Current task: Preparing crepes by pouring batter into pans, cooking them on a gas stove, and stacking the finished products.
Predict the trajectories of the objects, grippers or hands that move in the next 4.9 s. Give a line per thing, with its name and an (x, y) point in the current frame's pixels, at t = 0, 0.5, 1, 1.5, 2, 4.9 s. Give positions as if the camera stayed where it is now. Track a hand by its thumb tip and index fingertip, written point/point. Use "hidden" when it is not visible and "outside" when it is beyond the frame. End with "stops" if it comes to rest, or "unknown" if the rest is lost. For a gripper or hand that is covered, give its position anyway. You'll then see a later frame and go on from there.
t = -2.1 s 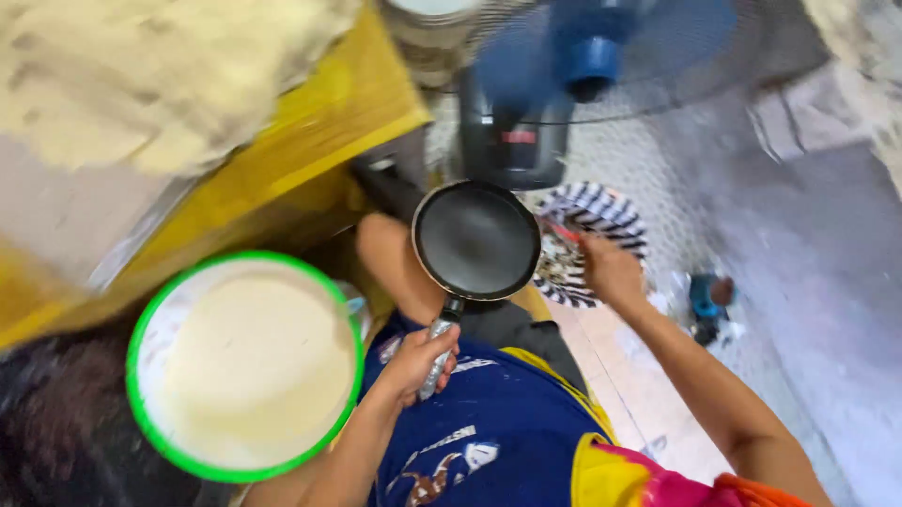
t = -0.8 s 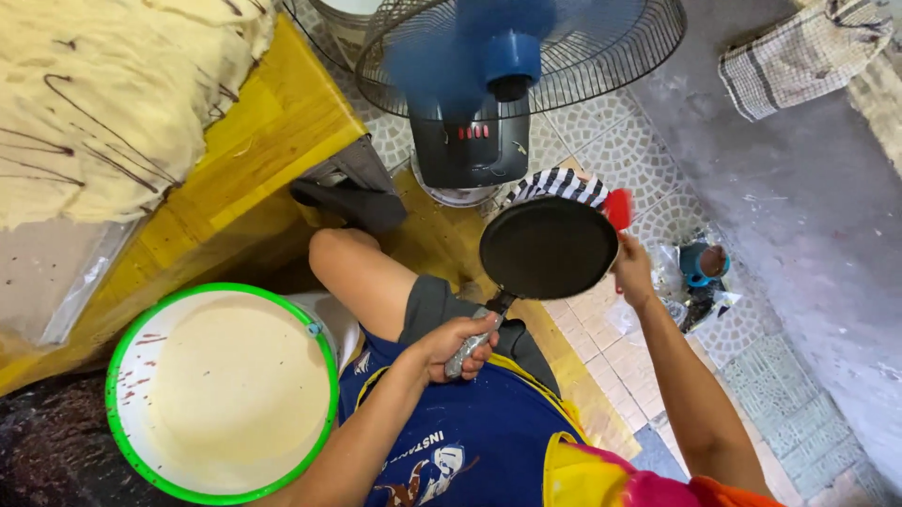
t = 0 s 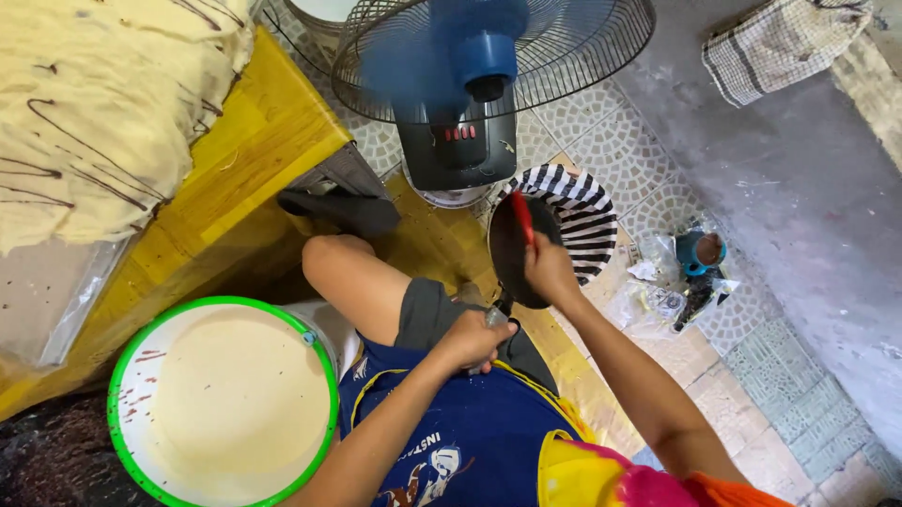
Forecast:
black frying pan with wrapped handle: (523, 249) (511, 255) (543, 251) (576, 260) (525, 270) outside
red spatula: (524, 223) (566, 229) (597, 204) (633, 203) (693, 197) (311, 262)
left hand: (512, 326)/(498, 338) (496, 323)/(481, 334) (478, 321)/(481, 350) (502, 323)/(504, 356) (418, 314)/(419, 304) outside
right hand: (526, 250)/(529, 239) (565, 243)/(568, 242) (589, 257)/(584, 250) (621, 237)/(616, 239) (672, 228)/(668, 224) (309, 274)/(294, 239)

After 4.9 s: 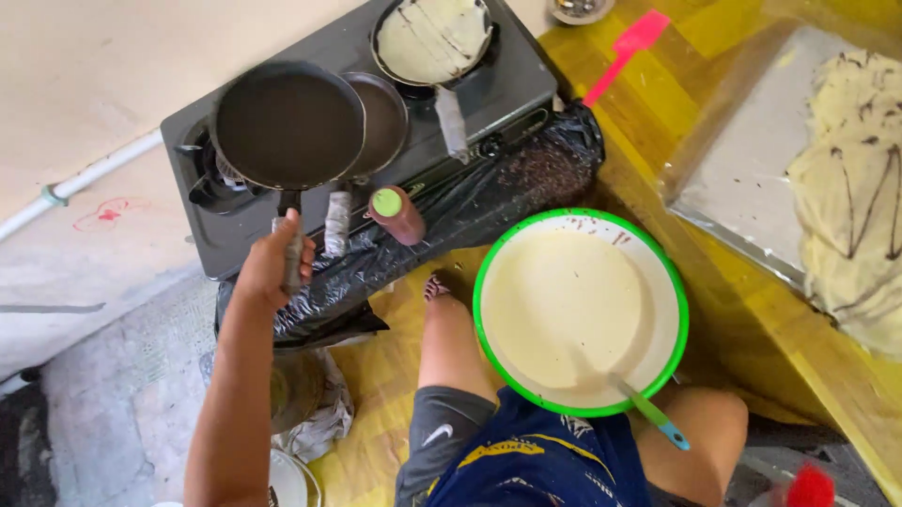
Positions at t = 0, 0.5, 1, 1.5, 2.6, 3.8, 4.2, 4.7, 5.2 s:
black frying pan with wrapped handle: (289, 127) (333, 145) (345, 142) stops
black frying pan with wrapped handle: (431, 38) (431, 38) (431, 38) (423, 43) outside (760, 82) (875, 54) outside outside
red spatula: (809, 489) (488, 144) (515, 129) (630, 114) (707, 104) stops
crepe with chocolate drizzle: (431, 37) (431, 37) (431, 37) (423, 40) hidden outside (878, 199) outside (898, 214)
left hand: (294, 212)/(314, 246) (279, 198)/(312, 240) (291, 209)/(263, 204) (450, 100)/(454, 130) (736, 363)/(681, 354) (777, 259)/(750, 248) (839, 179)/(812, 146) (843, 196)/(863, 167) (862, 174)/(867, 153)
right hand: (743, 437)/(782, 426) (491, 181)/(516, 159) (496, 167)/(515, 167) (620, 168)/(633, 161) outside (785, 217)/(699, 234) outside outside outside

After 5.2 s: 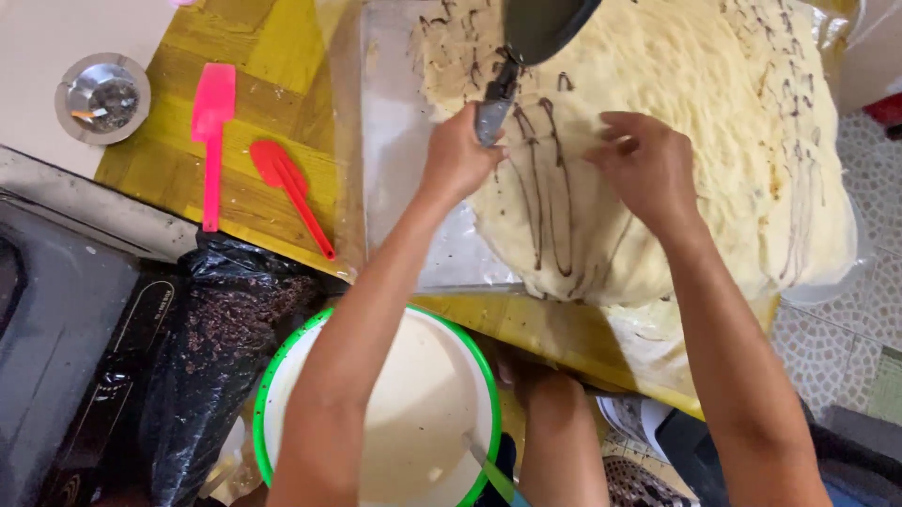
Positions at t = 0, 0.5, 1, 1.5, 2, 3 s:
black frying pan with wrapped handle: (545, 20) (120, 135) (230, 307) outside outside outside
red spatula: (292, 194) (292, 194) (368, 250) outside outside outside
crepe with chocolate drizzle: (550, 190) (533, 209) stops
left hand: (504, 155)/(494, 131) (312, 322)/(313, 304) (287, 477)/(295, 493) outside outside outside
right hand: (593, 151)/(602, 124) (394, 230)/(387, 215) (420, 295)/(404, 257) outside outside outside

